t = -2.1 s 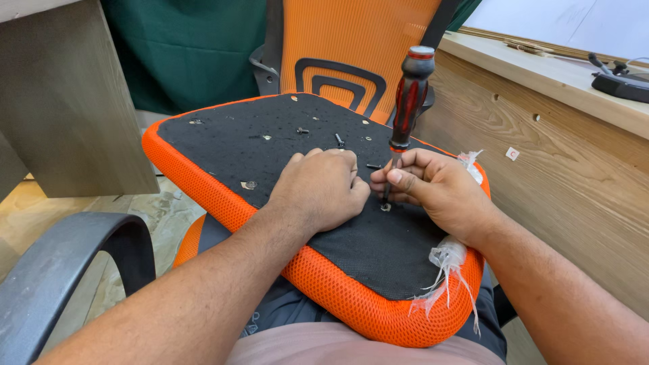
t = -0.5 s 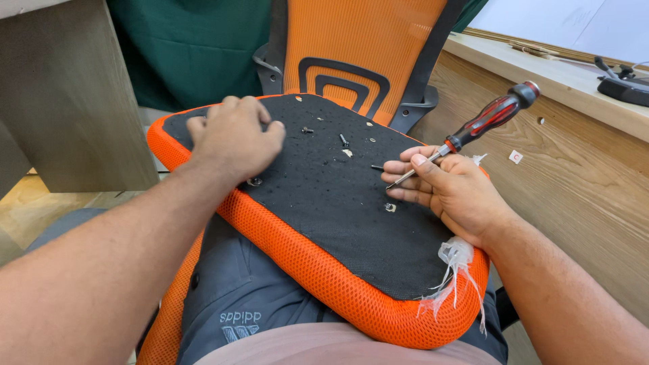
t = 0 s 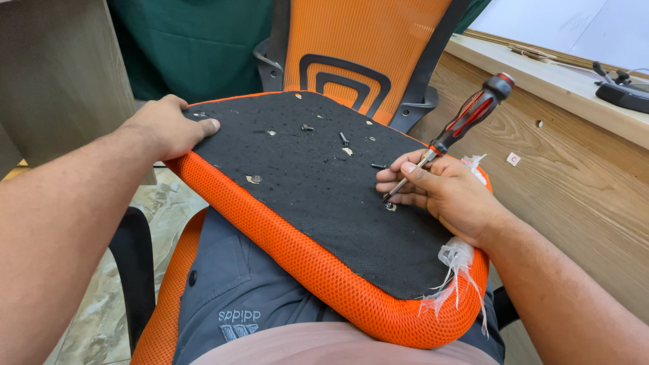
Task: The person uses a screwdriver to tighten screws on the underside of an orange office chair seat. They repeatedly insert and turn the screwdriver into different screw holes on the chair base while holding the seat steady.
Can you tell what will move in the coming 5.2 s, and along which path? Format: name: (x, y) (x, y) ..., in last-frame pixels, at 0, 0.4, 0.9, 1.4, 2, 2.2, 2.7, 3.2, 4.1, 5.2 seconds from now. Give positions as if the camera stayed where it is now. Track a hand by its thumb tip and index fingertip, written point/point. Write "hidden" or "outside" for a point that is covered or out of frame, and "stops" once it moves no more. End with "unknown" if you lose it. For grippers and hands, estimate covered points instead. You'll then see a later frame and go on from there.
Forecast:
orange chair seat with black underside: (319, 198) (330, 197) (344, 191) (352, 188) (357, 185) (358, 186) (364, 186) (361, 196) (354, 199) (375, 205)
red and black screwdriver: (450, 135) (458, 134) (472, 125) (450, 125) (442, 127) (442, 129) (451, 128) (455, 129) (454, 129) (443, 128)
left hand: (214, 126)/(182, 108) (204, 126)/(170, 113) (205, 145)/(169, 140) (250, 162)/(195, 198) (260, 163)/(212, 175) (259, 142)/(239, 155) (257, 136)/(209, 129) (253, 152)/(211, 134) (262, 134)/(222, 109) (267, 157)/(218, 140)
right hand: (409, 162)/(392, 171) (424, 160)/(409, 164) (441, 151)/(427, 158) (414, 148)/(398, 159) (394, 151)/(381, 158) (393, 153)/(380, 160) (401, 153)/(388, 158) (410, 151)/(395, 157) (406, 152)/(393, 158) (396, 153)/(381, 160)

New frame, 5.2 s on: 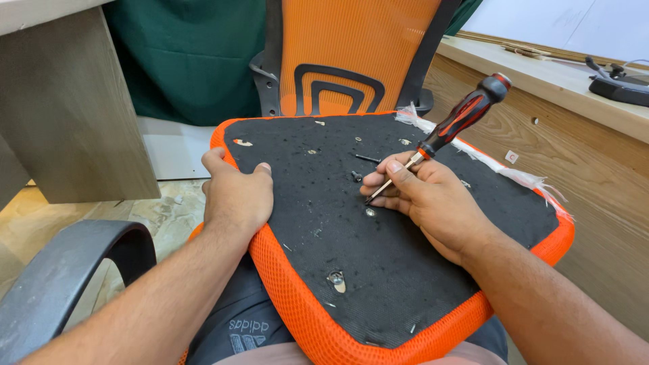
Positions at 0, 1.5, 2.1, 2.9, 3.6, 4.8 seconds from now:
orange chair seat with black underside: (375, 213) (387, 217) (393, 209) (394, 215) (399, 213) (400, 216)
red and black screwdriver: (442, 136) (418, 137) (415, 128) (397, 138) (381, 139) (379, 135)
left hand: (263, 168)/(214, 153) (308, 205)/(308, 173) (301, 174)/(304, 164) (333, 238)/(323, 229) (336, 251)/(317, 241) (336, 232)/(341, 224)
right hand: (394, 162)/(380, 169) (366, 167)/(353, 173) (361, 157)/(350, 161) (358, 170)/(346, 198) (348, 178)/(339, 208) (343, 181)/(335, 210)

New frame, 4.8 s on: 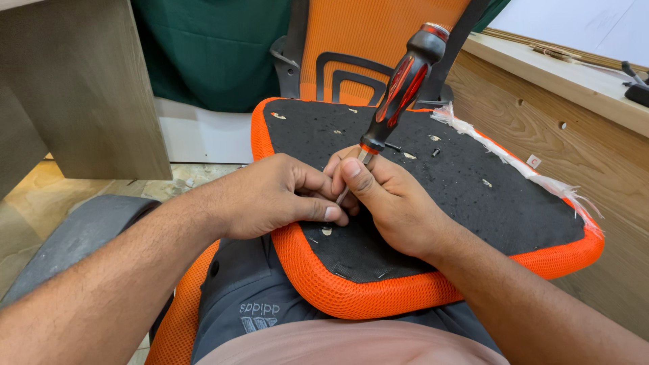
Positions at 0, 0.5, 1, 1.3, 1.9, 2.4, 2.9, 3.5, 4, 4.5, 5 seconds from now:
orange chair seat with black underside: (406, 203) (409, 198) (406, 197) (405, 201) (417, 199) (433, 204) stops
red and black screwdriver: (389, 118) (390, 110) (369, 107) (386, 120) (393, 114) (398, 104) (379, 96) (373, 106) stops
black screw: hidden hidden hidden (319, 221) (313, 192) (333, 192) (326, 195) stops
left hand: (340, 214)/(346, 208) (339, 217)/(345, 210) (339, 219)/(335, 212) (335, 173)/(326, 155) (319, 145)/(299, 107) (342, 149)/(343, 154) (356, 149)/(365, 161) (360, 165)/(347, 165) (356, 161)/(357, 171) (352, 157)/(361, 163) (352, 159)/(356, 161)
right hand: (350, 163)/(340, 193) (403, 63)/(374, 109) (377, 50)/(366, 106) (377, 55)/(384, 114) (364, 86)/(370, 133) (369, 86)/(373, 101) (350, 96)/(374, 104) (370, 127)/(353, 120) (361, 134)/(343, 126) (361, 140)/(344, 141) (362, 139)/(347, 141)

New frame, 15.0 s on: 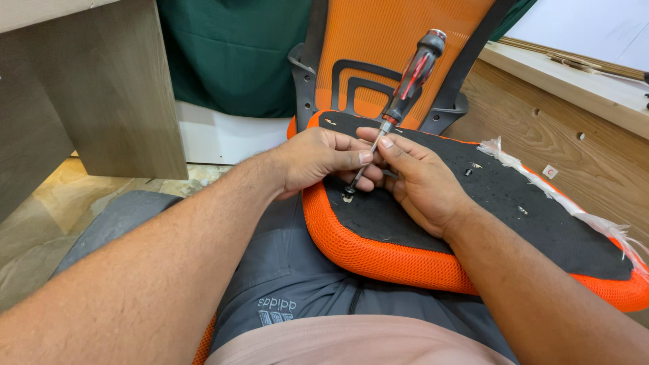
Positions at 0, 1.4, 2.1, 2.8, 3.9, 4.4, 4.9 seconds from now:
red and black screwdriver: (396, 107) (384, 99) (396, 104) (398, 105) (400, 100) (359, 91) (387, 136)
left hand: (370, 151)/(376, 159) (374, 153)/(373, 158) (377, 157)/(374, 159) (374, 151)/(380, 161) (378, 157)/(377, 161) (355, 121)/(358, 132) (356, 134)/(350, 155)
right hand: (387, 138)/(361, 134) (386, 138)/(361, 141) (387, 141)/(361, 136) (387, 138)/(361, 133) (388, 139)/(362, 134) (364, 168)/(362, 164) (346, 193)/(349, 186)

